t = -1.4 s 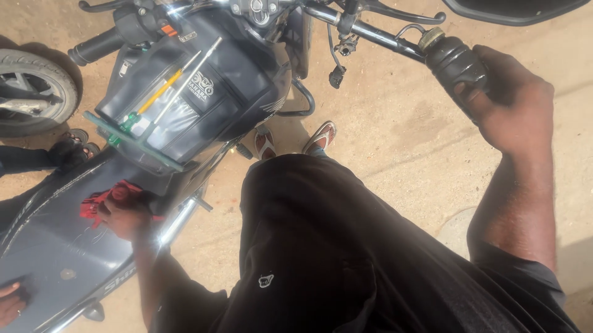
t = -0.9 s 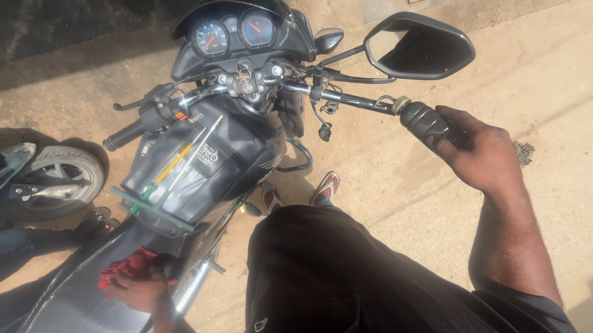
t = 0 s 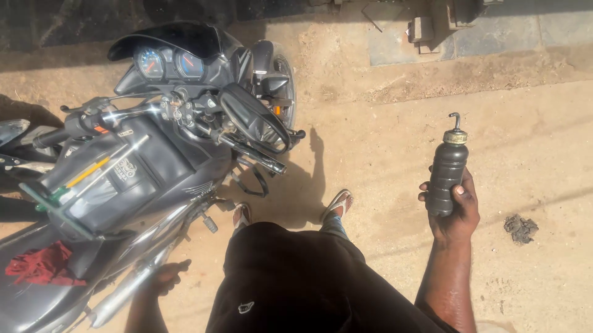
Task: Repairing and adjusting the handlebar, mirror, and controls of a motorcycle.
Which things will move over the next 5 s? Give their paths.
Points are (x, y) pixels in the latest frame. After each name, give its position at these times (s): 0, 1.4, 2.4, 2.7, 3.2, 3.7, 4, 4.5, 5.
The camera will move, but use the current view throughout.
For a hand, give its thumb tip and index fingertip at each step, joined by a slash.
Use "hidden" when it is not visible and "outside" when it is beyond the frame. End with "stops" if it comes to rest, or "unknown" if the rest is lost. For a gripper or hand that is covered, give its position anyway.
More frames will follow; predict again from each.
dark oil bottle with bent spout: (448, 174) (487, 132) (342, 191) (326, 195) (321, 198) (323, 196) (320, 191) (319, 192) (326, 191)
black throttle grip with switch housing: (296, 138) (296, 138) (305, 178) (300, 180) (303, 181) (302, 180) (300, 171) (310, 175) (301, 174)
left hand: (192, 264)/(188, 275) (305, 152)/(288, 150) (323, 184)/(309, 176) (318, 189)/(303, 176) (321, 193)/(308, 177) (316, 194)/(303, 179) (308, 181)/(308, 169) (316, 184)/(312, 180) (318, 185)/(308, 180)
right hand: (457, 189)/(449, 161) (505, 136)/(486, 134) (351, 207)/(352, 182) (331, 211)/(337, 186) (321, 215)/(333, 190) (324, 214)/(333, 187) (324, 210)/(329, 182) (322, 210)/(327, 183) (329, 210)/(335, 180)

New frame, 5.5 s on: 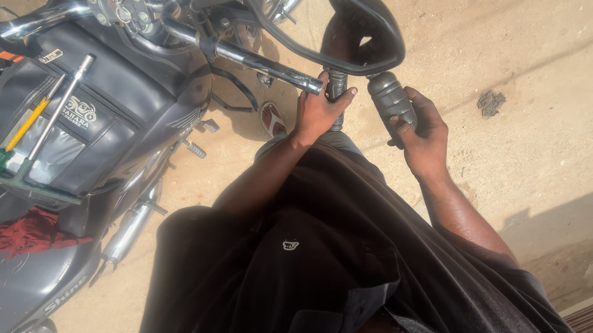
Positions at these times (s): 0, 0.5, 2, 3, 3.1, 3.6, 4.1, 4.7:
dark oil bottle with bent spout: (391, 104) (405, 94) (405, 84) (400, 85) (400, 87) (404, 85) (407, 84) (403, 89)
black throttle grip with switch housing: (337, 93) (346, 89) (337, 93) (339, 72) (341, 73) (340, 73) (342, 73) (349, 74)
left hand: (354, 92)/(338, 86) (365, 79)/(348, 65) (343, 83)/(336, 75) (352, 72)/(349, 51) (353, 72)/(349, 50) (351, 73)/(347, 52) (354, 72)/(349, 53) (365, 74)/(356, 72)
right hand: (393, 120)/(406, 92) (406, 115)/(426, 80) (408, 105)/(426, 73) (401, 105)/(415, 77) (401, 107)/(415, 77) (400, 111)/(424, 74) stops

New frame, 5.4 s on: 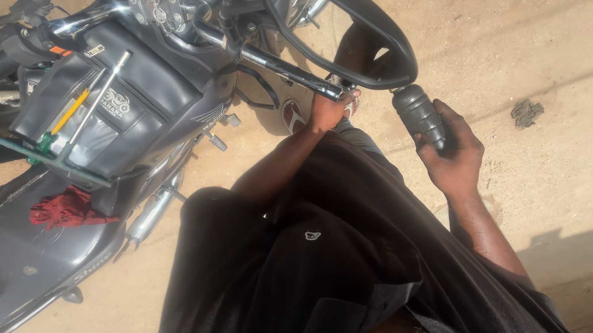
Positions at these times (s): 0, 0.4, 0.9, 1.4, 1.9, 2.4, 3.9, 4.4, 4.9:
dark oil bottle with bent spout: (419, 116) (412, 125) (403, 131) (385, 127) (387, 123) (393, 121) (326, 95) (470, 90) (473, 64)
black throttle grip with switch housing: (345, 88) (339, 91) hidden hidden hidden hidden (339, 104) (355, 106) (366, 120)
left hand: (359, 93)/(352, 87) (345, 90)/(342, 80) (341, 99)/(337, 99) (341, 104)/(337, 104) (347, 101)/(341, 96) (356, 99)/(348, 98) (355, 112)/(344, 98) (369, 113)/(359, 98) (377, 122)/(363, 106)
right hand: (420, 138)/(438, 106) (411, 143)/(429, 113) (400, 148)/(419, 119) (386, 142)/(399, 113) (386, 135)/(393, 109) (394, 134)/(404, 105) (339, 117)/(338, 75) (471, 114)/(489, 65) (484, 81)/(488, 42)

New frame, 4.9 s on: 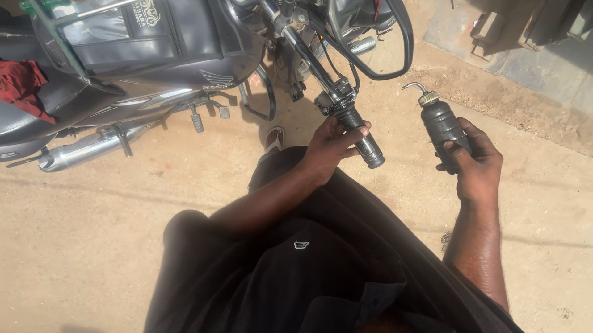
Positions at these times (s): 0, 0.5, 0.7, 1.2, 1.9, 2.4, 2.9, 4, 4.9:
dark oil bottle with bent spout: (445, 132) (438, 119) (441, 122) (446, 132) (426, 74) (443, 16) (440, 21) (378, 52) (361, 72)
black throttle grip with switch housing: (356, 129) (362, 126) (365, 127) (364, 126) (354, 117) (370, 125) (363, 125) hidden (304, 148)
left hand: (365, 131)/(358, 120) (374, 131)/(366, 113) (378, 128)/(369, 113) (382, 103)/(371, 115) (376, 100)/(363, 99) (379, 103)/(369, 103) (372, 107)/(362, 105) unknown
right hand: (448, 146)/(459, 122) (440, 128)/(448, 111) (445, 129)/(453, 114) (451, 137)/(456, 126) (433, 72)/(432, 62) (449, 27)/(444, 2) (441, 35)/(440, 7) (379, 57)/(383, 48) (372, 71)/(369, 76)

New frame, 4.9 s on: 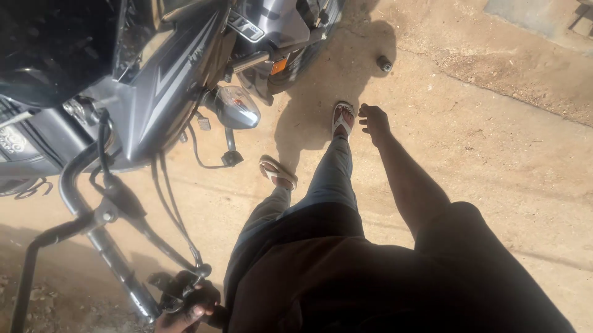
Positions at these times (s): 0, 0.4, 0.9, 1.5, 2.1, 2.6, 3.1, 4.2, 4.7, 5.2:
black throttle grip with switch housing: (193, 298) (202, 316) (199, 327) outside (194, 319) (192, 326) (201, 323) (191, 328) (215, 315) (165, 327)
left hand: (197, 316)/(198, 284) (196, 329)/(211, 295) outside/(205, 307) (42, 298)/(7, 263) (116, 222)/(119, 205) (52, 263)/(39, 245) (107, 309)/(156, 288) (132, 325)/(161, 302) (136, 324)/(163, 302) (137, 329)/(168, 300)
right hand: (366, 107)/(364, 109) (244, 273)/(244, 244) (172, 330)/(175, 293) outside/(142, 285) outside/(180, 302) outside/(187, 310) (186, 326)/(198, 309) outside/(187, 309) (202, 326)/(213, 305) (159, 331)/(167, 294)

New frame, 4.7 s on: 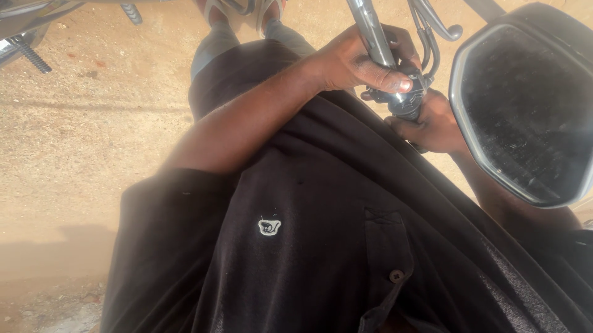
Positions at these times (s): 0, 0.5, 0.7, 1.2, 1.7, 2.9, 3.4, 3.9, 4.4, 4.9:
black throttle grip with switch housing: (407, 106) (400, 107) (413, 113) (411, 97) (464, 72) (424, 95) (470, 65) (435, 97) (439, 105) (427, 102)
left hand: (407, 89)/(411, 68) (409, 93)/(410, 70) (409, 88)/(411, 70) (421, 76)/(422, 58) (423, 73)/(428, 15) (418, 66)/(405, 13) (419, 67)/(406, 14) (417, 70)/(412, 36) (419, 73)/(420, 54) (419, 70)/(418, 43)
right hand: (392, 125)/(391, 106) (388, 119)/(388, 75) (426, 73)/(401, 33) (431, 41)/(406, 36) (461, 26)/(449, 28) (447, 41)/(424, 48) (454, 28)/(441, 32) (445, 52)/(440, 55) (439, 51)/(439, 50) (446, 45)/(431, 40)

